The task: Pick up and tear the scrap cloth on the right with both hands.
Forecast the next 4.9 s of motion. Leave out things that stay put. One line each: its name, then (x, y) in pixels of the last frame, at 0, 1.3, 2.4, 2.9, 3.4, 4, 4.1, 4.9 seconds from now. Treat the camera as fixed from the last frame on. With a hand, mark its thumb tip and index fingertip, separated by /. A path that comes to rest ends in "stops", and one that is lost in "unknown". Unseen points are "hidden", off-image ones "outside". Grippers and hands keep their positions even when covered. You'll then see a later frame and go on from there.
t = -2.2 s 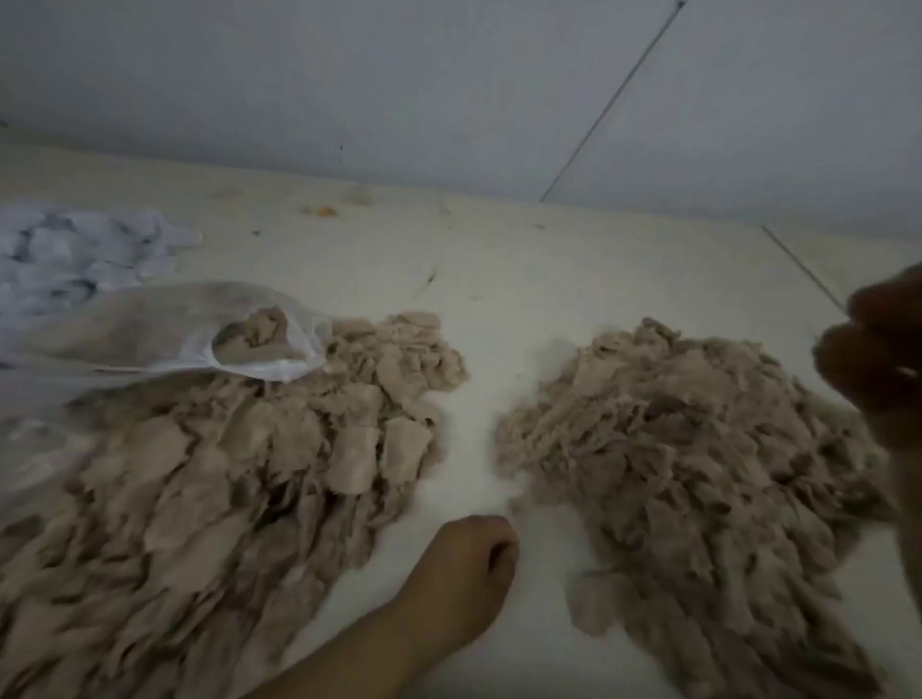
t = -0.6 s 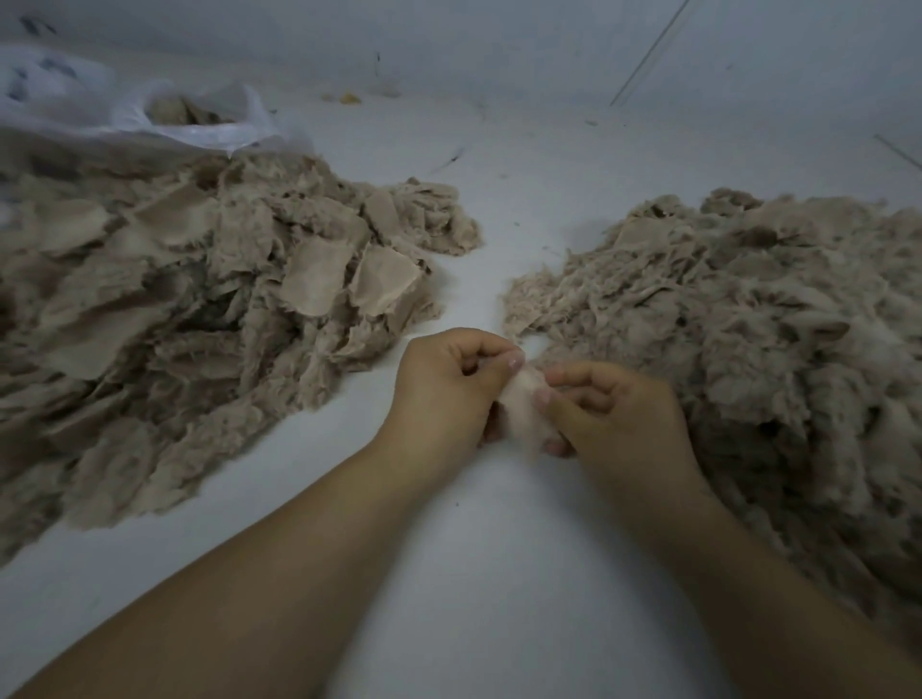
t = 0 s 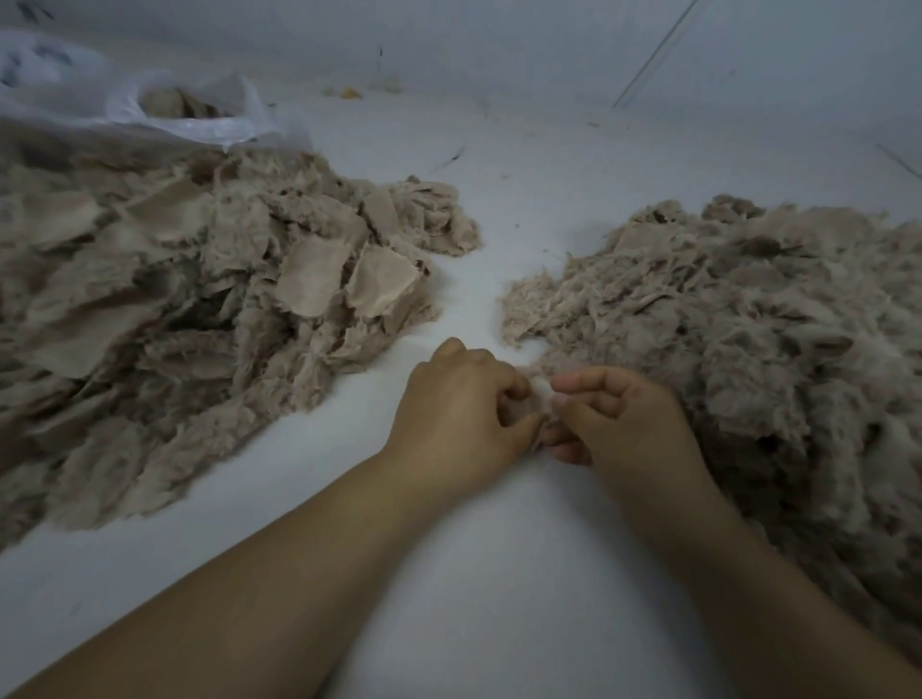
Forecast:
beige cloth scrap: (536, 401) hidden (417, 351) stops
beige cloth scrap: hidden hidden (561, 388) (569, 398) (545, 374) (547, 403) (548, 412) (550, 423)
left hand: (550, 408)/(523, 408) (404, 400)/(398, 404) (517, 430)/(526, 431) (549, 407)/(546, 419) (531, 377)/(518, 404) (522, 387)/(513, 394) (527, 396)/(513, 401) (548, 495)/(527, 505)
right hand: (552, 396)/(553, 387) (577, 386)/(582, 380) (571, 393)/(545, 348) (579, 394)/(549, 370) (575, 356)/(552, 379) (563, 379)/(586, 421) (555, 384)/(583, 414) (548, 400)/(568, 412)

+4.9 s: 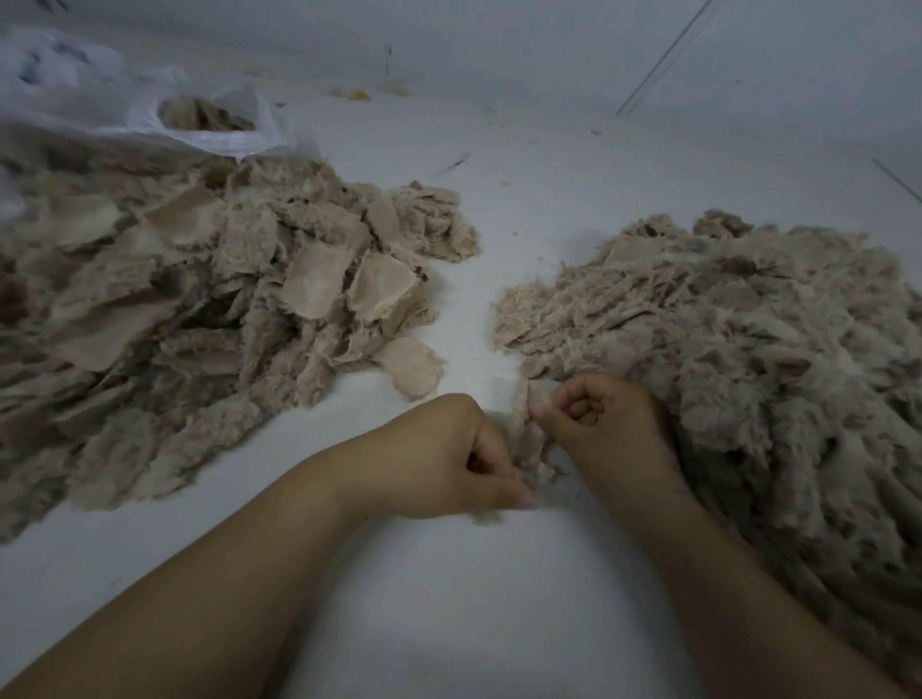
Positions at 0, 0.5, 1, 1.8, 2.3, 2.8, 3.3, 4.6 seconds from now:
beige cloth scrap: (533, 425) (514, 413) (512, 413) (380, 361) stops
small frayed cloth shred: hidden (492, 505) (492, 505) (553, 536) (604, 609) stops
left hand: (528, 492)/(507, 500) (490, 420)/(503, 426) (519, 424)/(520, 434) (534, 502)/(524, 467) (569, 376)/(570, 308) (517, 476)/(543, 467) (520, 417)/(521, 399) (514, 442)/(513, 442)
right hand: (534, 403)/(552, 415) (511, 440)/(525, 429) (512, 440)/(519, 419) (582, 375)/(563, 378) (588, 368)/(574, 355) (594, 373)/(586, 348) (547, 406)/(552, 393) (552, 439)/(499, 387)

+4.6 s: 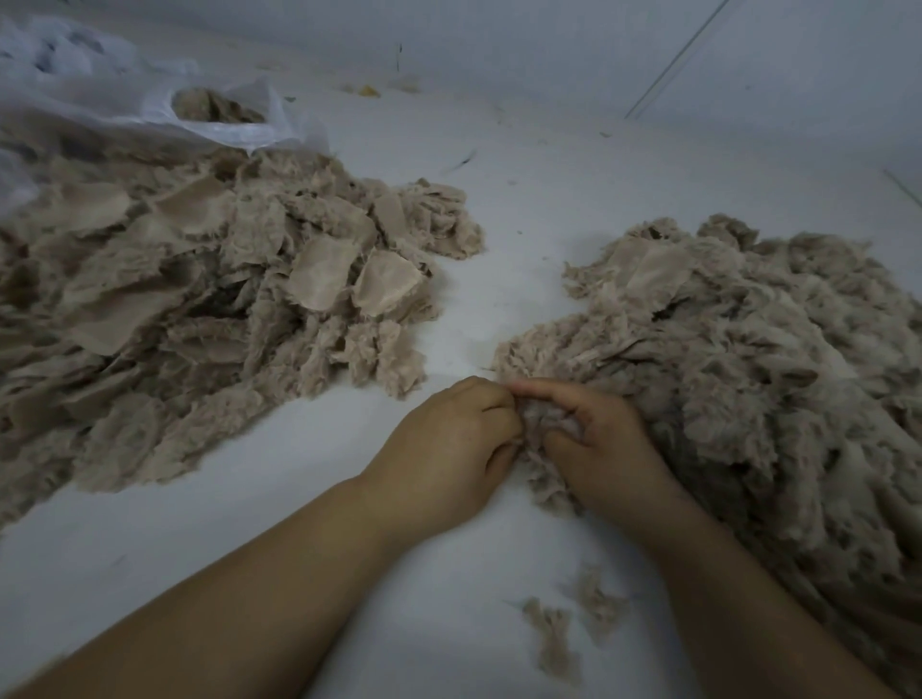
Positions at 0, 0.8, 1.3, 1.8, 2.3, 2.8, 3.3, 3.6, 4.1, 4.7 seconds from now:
beige cloth scrap: hidden (541, 408) (519, 400) (525, 412) (533, 413) (530, 397) (546, 409) (544, 420) (353, 231) (353, 231)
small frayed cloth shred: hidden hidden hidden hidden hidden hidden (493, 560) (461, 627) stops
left hand: (513, 438)/(512, 439) (496, 381)/(506, 392) (538, 418)/(537, 382) (541, 371)/(524, 389) (516, 369)/(519, 407) (513, 411)/(485, 414) (543, 486)/(500, 496) (539, 403)/(515, 420) (458, 331)/(439, 316) (506, 370)/(510, 385)
right hand: (550, 436)/(500, 384) (571, 398)/(556, 366) (529, 392)/(536, 395) (543, 395)/(546, 407) (542, 377)/(527, 403) (551, 373)/(534, 399) (548, 376)/(539, 414) (542, 380)/(520, 408) (564, 362)/(563, 401) (569, 356)/(561, 382)

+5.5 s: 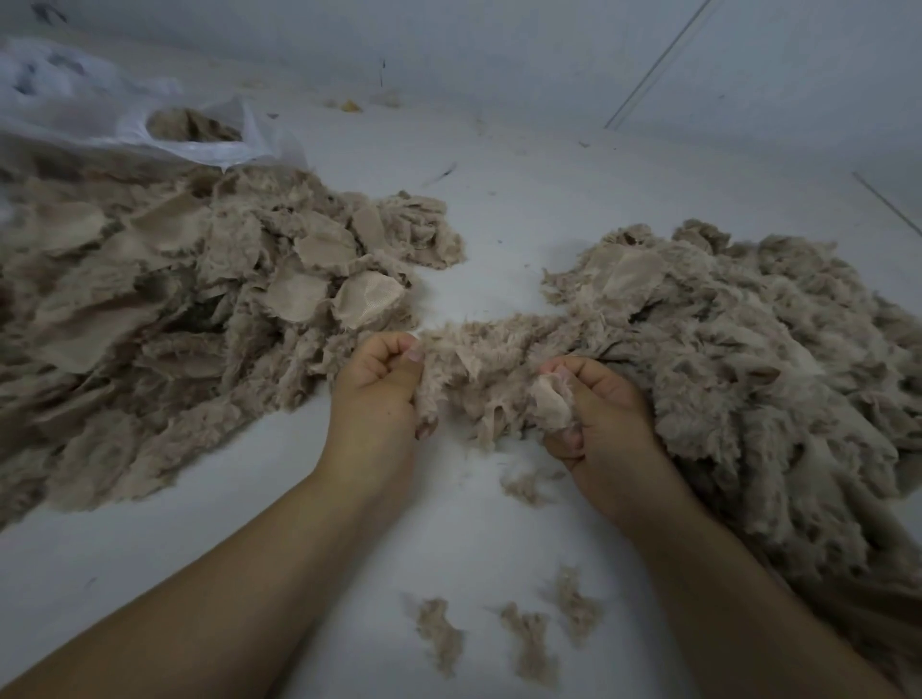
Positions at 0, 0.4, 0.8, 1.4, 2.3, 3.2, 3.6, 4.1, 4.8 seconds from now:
beige cloth scrap: hidden hidden hidden (501, 382) (524, 406) (525, 426) (514, 428) (502, 426) (518, 397)
left hand: (415, 347)/(423, 359) (456, 338)/(463, 347) (525, 358)/(546, 361) (481, 342)/(490, 363) (510, 351)/(511, 367) (531, 381)/(514, 395) (517, 365)/(520, 394) (513, 361)/(512, 372) (530, 392)/(474, 417)
right hand: (552, 370)/(542, 380) (523, 398)/(521, 403) (540, 369)/(520, 402) (530, 369)/(511, 404) (509, 406)/(531, 430) (528, 381)/(519, 424) (515, 378)/(511, 427) (514, 386)/(514, 430) (532, 373)/(522, 402)

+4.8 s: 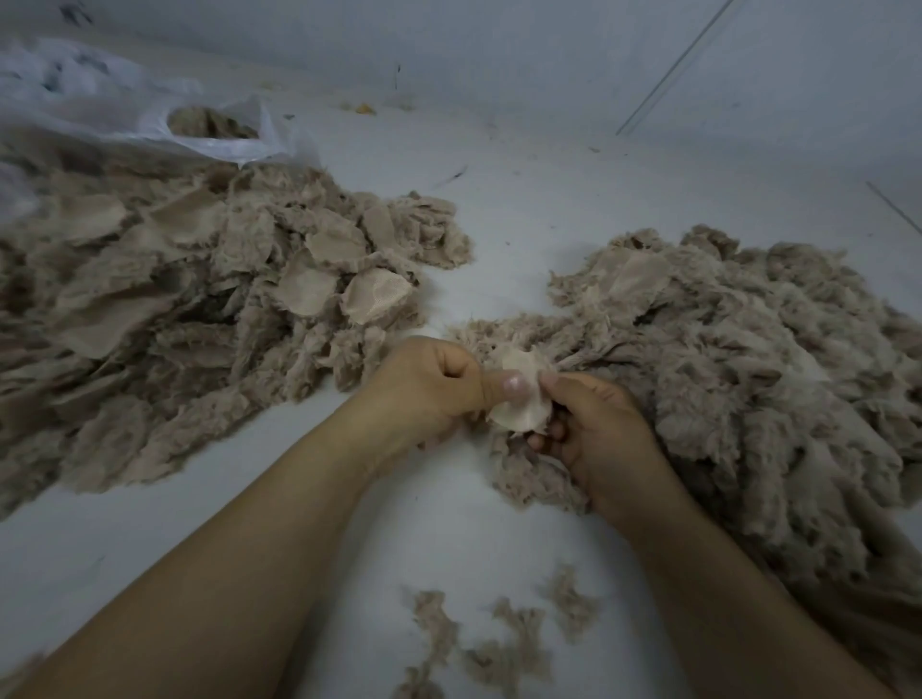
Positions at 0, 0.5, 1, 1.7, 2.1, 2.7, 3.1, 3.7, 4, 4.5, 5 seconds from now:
beige cloth scrap: (520, 392) (302, 272) (285, 290) stops
beige cloth scrap: hidden hidden hidden (522, 373) (486, 390) (505, 383) (510, 419) (514, 387) (523, 384) (507, 373) (515, 378)
left hand: (532, 389)/(477, 413) (411, 303)/(401, 295) (455, 374)/(465, 356) (510, 337)/(486, 394) (479, 323)/(476, 371) (492, 328)/(508, 370) (521, 353)/(522, 396) (498, 324)/(499, 380) (507, 368)/(482, 393) (537, 373)/(490, 438) (528, 410)/(516, 434)
right hand: (536, 372)/(524, 400) (527, 385)/(538, 402) (534, 378)/(518, 375) (529, 392)/(511, 393) (540, 402)/(535, 395) (531, 385)/(516, 397) (518, 384)/(506, 389) (524, 380)/(511, 397) (546, 368)/(520, 379) (539, 372)/(505, 383) (541, 367)/(511, 412)

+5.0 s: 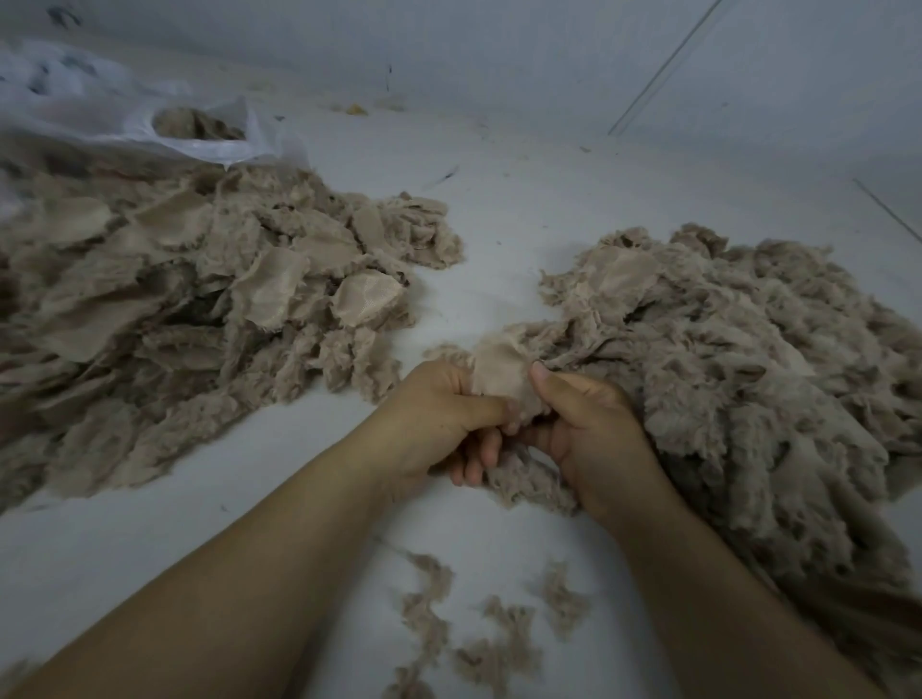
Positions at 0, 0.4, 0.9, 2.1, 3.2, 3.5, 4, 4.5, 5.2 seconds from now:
beige cloth scrap: (504, 376) (507, 379) (298, 250) (298, 250) (298, 250) (298, 250) (298, 250) (298, 250) hidden
beige cloth scrap: hidden hidden (455, 365) (476, 361) (497, 405) (484, 410) (504, 395) (511, 389) (316, 244)
left hand: (518, 408)/(506, 433) (523, 399)/(503, 441) (442, 393)/(459, 369) (461, 329)/(468, 347) (521, 362)/(492, 392) (501, 360)/(503, 374) (494, 349)/(486, 382) (492, 392)/(490, 410) (490, 397)/(472, 373)
right hand: (531, 365)/(502, 410) (530, 362)/(507, 416) (535, 364)/(504, 374) (533, 375)/(528, 363) (495, 393)/(495, 410) (500, 394)/(508, 412) (517, 383)/(502, 400) (532, 373)/(508, 378) (553, 359)/(531, 372)

